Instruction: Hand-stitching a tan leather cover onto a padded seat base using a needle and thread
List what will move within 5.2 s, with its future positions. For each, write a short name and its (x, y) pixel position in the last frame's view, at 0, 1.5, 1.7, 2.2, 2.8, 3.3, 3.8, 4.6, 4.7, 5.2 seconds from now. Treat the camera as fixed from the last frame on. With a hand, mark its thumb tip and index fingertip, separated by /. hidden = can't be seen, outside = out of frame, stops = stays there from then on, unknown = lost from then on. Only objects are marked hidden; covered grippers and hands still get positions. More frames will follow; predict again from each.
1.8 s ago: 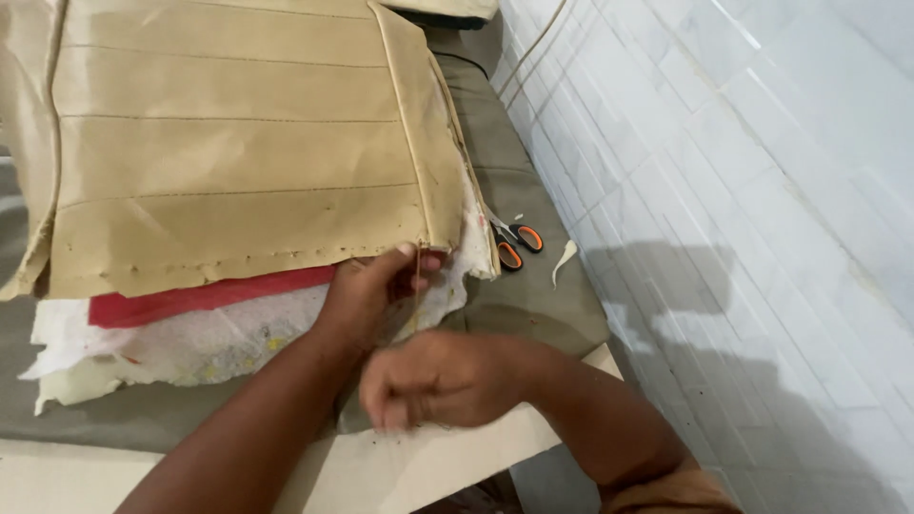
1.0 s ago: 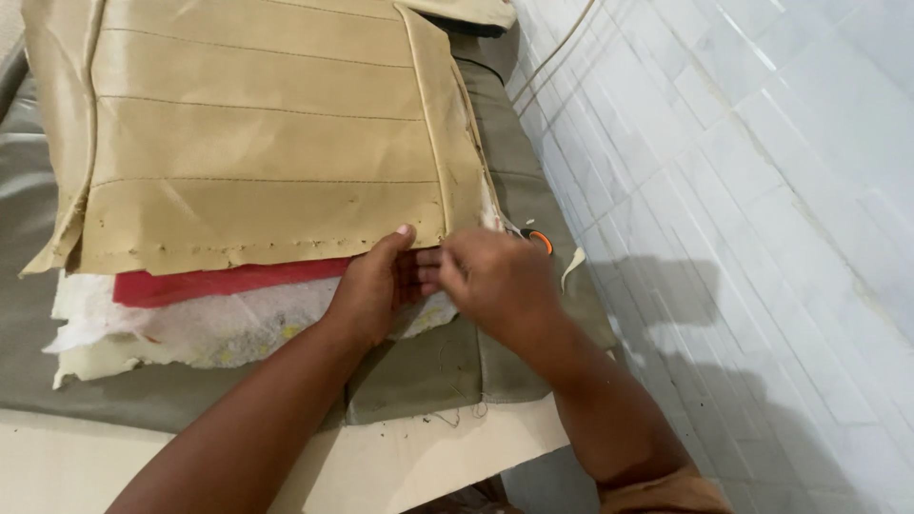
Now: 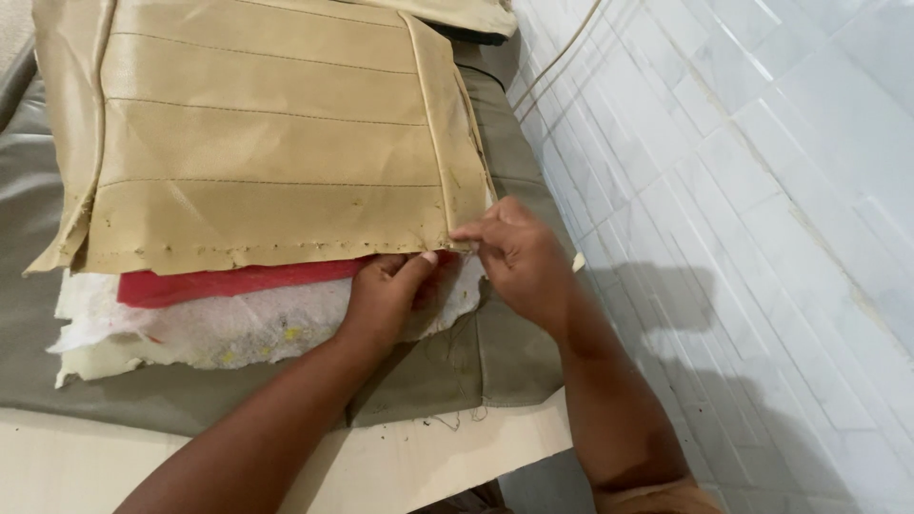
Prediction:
sewing needle with thread: (447, 240) (442, 241) (439, 241) (433, 243) (421, 240) (406, 243) (375, 240) (274, 481) outside hidden
left hand: (441, 259)/(437, 276) (421, 255)/(427, 268) (418, 254)/(424, 267) (422, 256)/(425, 268) (393, 245)/(414, 264) (393, 243)/(412, 262) (403, 249)/(417, 265) (391, 255)/(414, 267) (362, 261)/(397, 258) (363, 249)/(383, 257)
right hand: (474, 236)/(451, 232) (478, 243)/(461, 244) (476, 242)/(459, 244) (463, 246)/(445, 246) (445, 236)/(431, 236) (432, 242)/(423, 241) (422, 244)/(418, 237) (249, 444)/(270, 449) (290, 493)/(288, 490) (384, 264)/(406, 258)

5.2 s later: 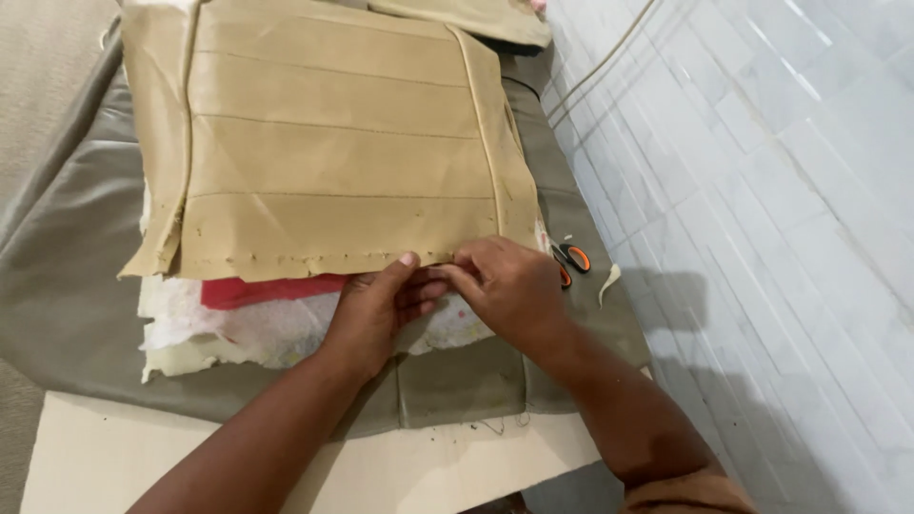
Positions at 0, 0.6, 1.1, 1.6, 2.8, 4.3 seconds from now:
sewing needle with thread: hidden hidden (466, 248) (465, 246) (468, 252) (445, 249)
right hand: (440, 269)/(460, 263) (466, 488)/(457, 468) (503, 252)/(483, 254) (508, 248)/(487, 254) (508, 254)/(485, 257) (460, 248)/(451, 242)

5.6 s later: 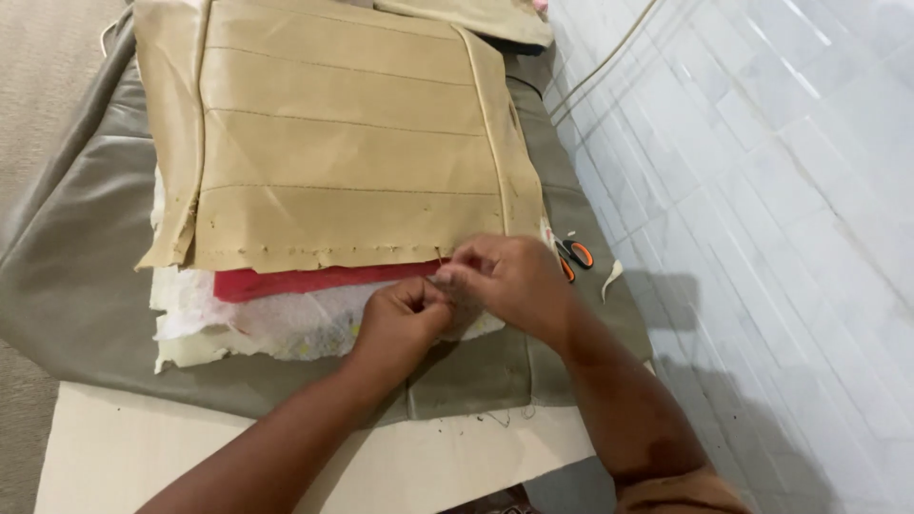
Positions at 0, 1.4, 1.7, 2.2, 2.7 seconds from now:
sewing needle with thread: hidden (458, 250) (440, 246) (423, 246) (405, 243)
left hand: (450, 313)/(452, 309) (413, 258)/(415, 276) (409, 249)/(414, 265) (409, 250)/(416, 267) (405, 256)/(411, 271)
right hand: (448, 272)/(455, 266) (486, 247)/(467, 251) (465, 247)/(450, 243) (437, 241)/(432, 241) (446, 249)/(444, 238)

